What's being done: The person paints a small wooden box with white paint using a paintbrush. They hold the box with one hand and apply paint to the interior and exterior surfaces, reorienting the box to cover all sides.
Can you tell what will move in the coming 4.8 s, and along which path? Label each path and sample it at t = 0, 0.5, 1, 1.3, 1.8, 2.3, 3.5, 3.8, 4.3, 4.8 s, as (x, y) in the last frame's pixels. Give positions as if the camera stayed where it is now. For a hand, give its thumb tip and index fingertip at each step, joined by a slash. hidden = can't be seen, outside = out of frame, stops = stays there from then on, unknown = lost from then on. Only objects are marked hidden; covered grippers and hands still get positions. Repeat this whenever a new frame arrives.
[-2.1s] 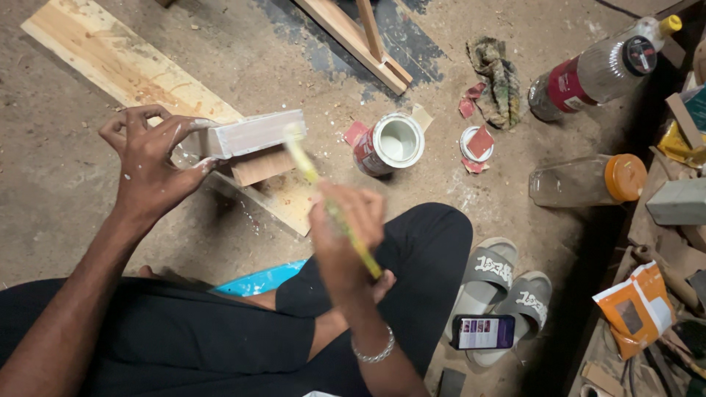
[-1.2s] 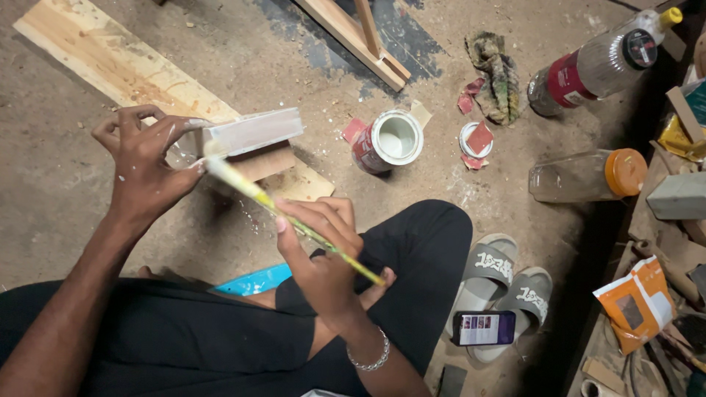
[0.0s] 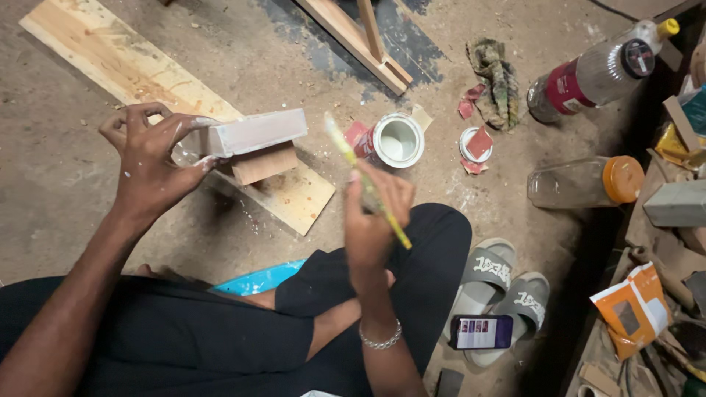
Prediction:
small wooden box piece with block: (249, 149) (244, 146) (241, 144) (244, 145) (240, 148) (246, 148) (245, 146) (237, 143) (239, 142) (203, 137)
yellow-handled paintbrush: (368, 183) (339, 188) (279, 230) (342, 182) (265, 224) (342, 194) (367, 175) (309, 206) (370, 173) (391, 176)
left hand: (213, 167)/(203, 132) (207, 165)/(196, 130) (197, 165)/(186, 131) (199, 166)/(189, 129) (202, 166)/(185, 134) (204, 166)/(191, 133) (200, 163)/(188, 129) (196, 163)/(183, 125) (193, 156)/(187, 125) (155, 150)/(155, 113)
right hand: (353, 179)/(360, 164) (332, 190)/(338, 172) (270, 234)/(270, 218) (335, 185)/(342, 170) (257, 231)/(259, 216) (327, 187)/(333, 167) (359, 176)/(364, 163) (299, 208)/(305, 190) (362, 174)/(368, 163) (382, 174)/(388, 162)

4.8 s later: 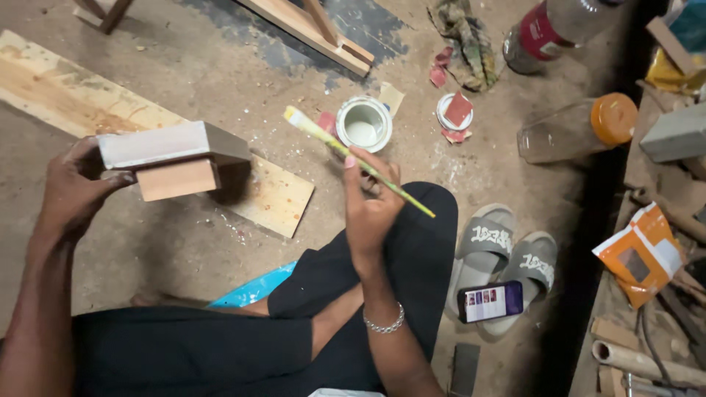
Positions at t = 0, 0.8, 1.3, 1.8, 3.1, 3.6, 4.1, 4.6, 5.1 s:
small wooden box piece with block: (176, 158) (197, 173) (197, 173) (196, 172) (177, 160) (160, 154) (196, 160) (194, 160) (160, 154)
yellow-handled paintbrush: (360, 163) (402, 149) (328, 178) (326, 168) (303, 144) (295, 157) (333, 172) (360, 164) (328, 151)
left hand: (132, 180)/(124, 143) (156, 185)/(152, 151) (157, 184)/(151, 151) (152, 185)/(149, 150) (134, 180)/(130, 144) (123, 170)/(118, 135) (152, 178)/(148, 145) (152, 176)/(146, 144) (118, 173)/(111, 137)
right hand: (350, 163)/(354, 150) (391, 145)/(398, 136) (318, 180)/(319, 166) (321, 168)/(321, 158) (330, 161)/(321, 150) (299, 163)/(298, 153) (312, 169)/(317, 156) (344, 160)/(347, 149) (328, 149)/(325, 143)

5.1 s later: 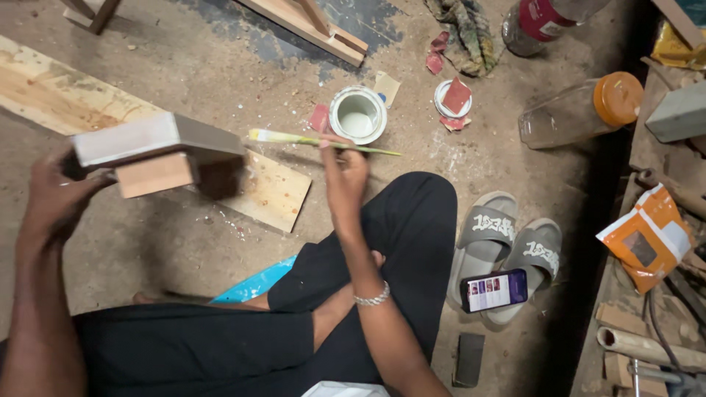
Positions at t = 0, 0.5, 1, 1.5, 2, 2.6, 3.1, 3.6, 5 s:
small wooden box piece with block: (158, 153) (143, 152) (146, 149) (151, 150) (150, 149) (150, 148) (191, 146) (203, 159) (192, 162)
yellow-handled paintbrush: (324, 143) (257, 140) (288, 150) (297, 144) (252, 135) (251, 145) (344, 137) (368, 132) (440, 129)
left hand: (117, 173)/(108, 138) (105, 171)/(94, 138) (109, 170)/(101, 136) (114, 171)/(108, 137) (114, 171)/(106, 132) (117, 171)/(106, 132) (146, 169)/(139, 135) (163, 169)/(162, 167) (101, 163)/(101, 148)
right hand: (324, 142)/(321, 136) (279, 153)/(271, 143) (284, 151)/(285, 145) (295, 144)/(298, 140) (276, 150)/(270, 138) (275, 158)/(271, 143) (359, 146)/(358, 135) (378, 137)/(377, 127) (433, 127)/(435, 123)

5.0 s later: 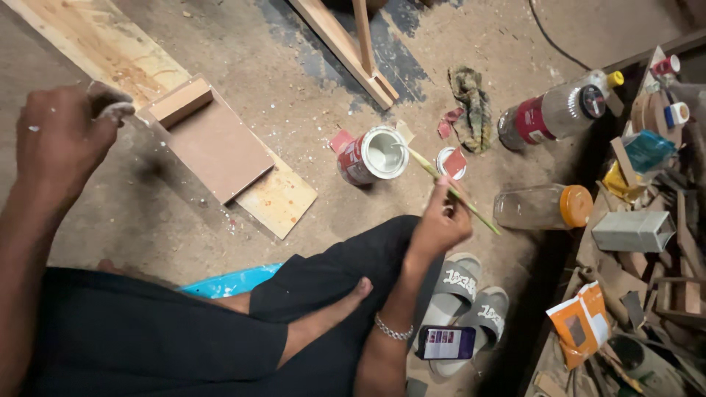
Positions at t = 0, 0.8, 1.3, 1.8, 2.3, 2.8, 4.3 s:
small wooden box piece with block: (210, 141) (222, 142) stops
yellow-handled paintbrush: (447, 185) (272, 171) (254, 171) (267, 161) (278, 154) (254, 166) (445, 171)
left hand: (118, 111)/(122, 97) (173, 121)/(164, 110) (168, 125)/(168, 115) (171, 122)/(171, 110) (174, 122)/(171, 114) (179, 121)/(174, 118) (182, 167)/(177, 104)
right hand: (442, 182)/(443, 179) (270, 174)/(267, 161) (257, 178)/(253, 167) (267, 167)/(261, 152) (272, 158)/(267, 144) (254, 174)/(247, 160) (441, 164)/(438, 162)

